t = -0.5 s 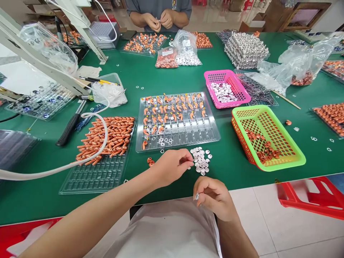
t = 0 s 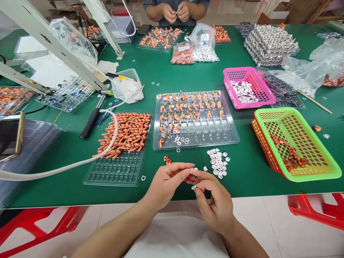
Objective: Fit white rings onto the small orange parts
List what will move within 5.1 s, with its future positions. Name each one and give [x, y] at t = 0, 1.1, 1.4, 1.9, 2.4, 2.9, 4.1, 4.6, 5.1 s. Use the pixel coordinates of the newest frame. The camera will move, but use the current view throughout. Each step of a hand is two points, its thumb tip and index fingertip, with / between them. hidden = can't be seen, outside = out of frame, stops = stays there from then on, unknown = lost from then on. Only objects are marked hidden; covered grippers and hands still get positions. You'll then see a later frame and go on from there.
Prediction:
small curved orange part: [196, 188] [189, 180] [191, 181] [192, 183] [195, 178] [194, 180] [195, 193] [197, 189] [197, 188]
small white disc: [193, 174] [189, 179] [189, 181] [190, 183] [189, 177] [190, 180] [190, 190] [196, 187] [196, 186]
left hand: [193, 170]/[196, 168] [188, 181]/[191, 180] [187, 182]/[191, 181] [188, 182]/[194, 183] [190, 179]/[192, 175] [189, 180]/[190, 182] [189, 193]/[191, 187] [176, 176]/[179, 171] [179, 165]/[183, 167]
right hand: [198, 191]/[195, 192] [195, 180]/[193, 184] [195, 181]/[194, 187] [195, 182]/[195, 186] [194, 183]/[194, 174] [194, 186]/[192, 176] [192, 198]/[190, 191] [200, 189]/[196, 191] [200, 189]/[197, 192]

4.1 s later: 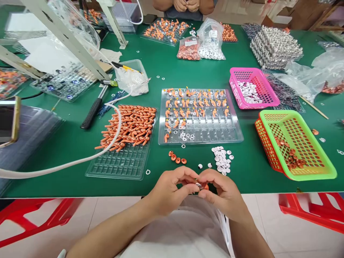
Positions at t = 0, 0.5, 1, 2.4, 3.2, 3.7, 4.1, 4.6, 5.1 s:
small curved orange part: [203, 187] [203, 184] [203, 183] [204, 178] [202, 181] [200, 181] [203, 174] [202, 174] [199, 175]
round orange cap: [184, 161] [184, 161] [187, 161] hidden hidden hidden [197, 175] [195, 174] hidden
small white disc: [198, 185] [202, 182] [203, 182] [201, 175] [198, 177] hidden hidden hidden hidden
left hand: [197, 187]/[199, 182] [183, 170]/[186, 166] [186, 160]/[189, 163] [199, 177]/[205, 172] [197, 178]/[204, 176] [197, 179]/[202, 176] [197, 177]/[199, 175] [194, 176]/[198, 177] [191, 177]/[196, 179]
right hand: [200, 192]/[198, 185] [206, 185]/[203, 186] [206, 184]/[204, 187] [204, 176]/[205, 181] [201, 176]/[204, 180] [200, 176]/[200, 177] [202, 178]/[201, 168] [201, 176]/[200, 168] [199, 180]/[200, 166]

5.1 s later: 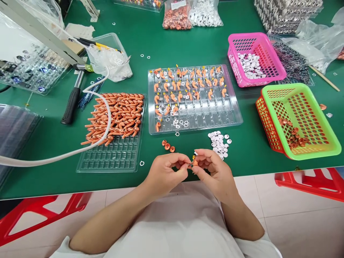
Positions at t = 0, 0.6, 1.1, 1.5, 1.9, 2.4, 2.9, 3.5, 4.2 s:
small curved orange part: [195, 163] [199, 163] [199, 173] [196, 168] [197, 165] [198, 164] [201, 161] [200, 160] [197, 163]
left hand: [186, 166]/[191, 167] [192, 166]/[200, 161] [198, 175]/[207, 170] [196, 171]/[201, 168] [194, 167]/[202, 166] [195, 161]/[200, 157] [202, 164]/[203, 157] [201, 161]/[204, 155] [193, 161]/[200, 158]
right hand: [195, 168]/[195, 154] [205, 166]/[202, 163] [201, 169]/[202, 166] [204, 170]/[200, 161] [203, 167]/[197, 164] [202, 166]/[199, 165] [206, 164]/[204, 165] [205, 164]/[203, 166] [203, 165]/[199, 166]

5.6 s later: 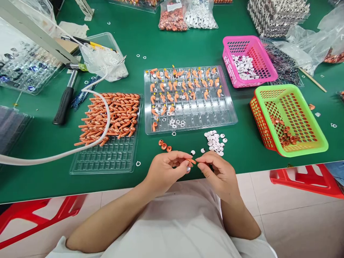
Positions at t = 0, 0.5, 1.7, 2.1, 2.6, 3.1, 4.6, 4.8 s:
small curved orange part: [191, 163] [190, 158] [196, 157] [196, 157] [197, 160] [197, 163] [196, 166] [196, 167]
small white disc: [188, 168] [188, 161] hidden hidden hidden hidden hidden hidden
left hand: [189, 164]/[193, 160] [188, 159]/[191, 157] [193, 157]/[197, 154] [192, 159]/[197, 152] [193, 162]/[199, 159] [195, 163]/[199, 164] [192, 169]/[198, 168] [192, 169]/[197, 168]
right hand: [201, 164]/[195, 163] [198, 168]/[193, 166] [197, 164]/[197, 163] [199, 161]/[198, 156] [200, 165]/[201, 160] [200, 167]/[200, 160] [200, 171]/[198, 164] [199, 171]/[197, 165]

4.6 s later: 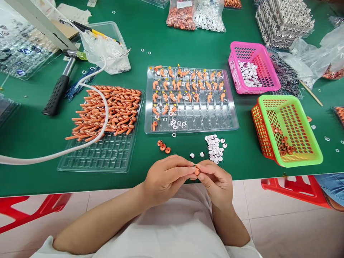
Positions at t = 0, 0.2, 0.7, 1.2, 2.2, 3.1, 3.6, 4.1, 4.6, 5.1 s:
small curved orange part: [196, 171] [196, 172] [193, 170] [194, 169] [193, 175] [190, 173] [187, 169] [192, 174] stops
left hand: [192, 174]/[198, 173] [192, 174]/[197, 174] [186, 172]/[197, 171] [185, 174]/[196, 171] [196, 173]/[189, 176] [195, 178]/[191, 177] [191, 173]/[191, 172] [190, 177]/[195, 181] [187, 178]/[200, 179] [192, 178]/[194, 175]
right hand: [199, 176]/[199, 169] [198, 176]/[198, 170] [197, 174]/[195, 168] [194, 175]/[194, 169] [197, 178]/[194, 172] [199, 180]/[192, 174] [196, 178]/[193, 169] [195, 179]/[194, 171] stops

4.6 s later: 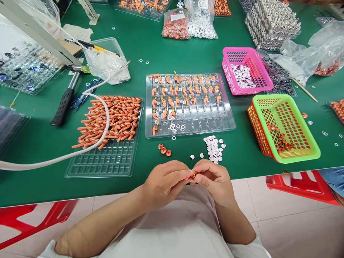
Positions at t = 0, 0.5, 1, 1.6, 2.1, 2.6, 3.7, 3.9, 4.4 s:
small curved orange part: [192, 175] [193, 174] [193, 173] [190, 171] [189, 169] [190, 173] stops
left hand: [187, 178]/[199, 179] [193, 178]/[194, 175] [194, 176]/[192, 174] [190, 174]/[186, 173] [190, 179]/[188, 165] [195, 185]/[198, 166] [192, 185]/[193, 167] [194, 187]/[194, 165] [192, 180]/[192, 170]
right hand: [196, 179]/[195, 173] [196, 178]/[193, 174] [195, 177]/[192, 173] [189, 178]/[187, 163] [193, 176]/[190, 163] [195, 180]/[190, 168] [191, 181]/[185, 169] [192, 179]/[188, 167] [193, 181]/[186, 170]

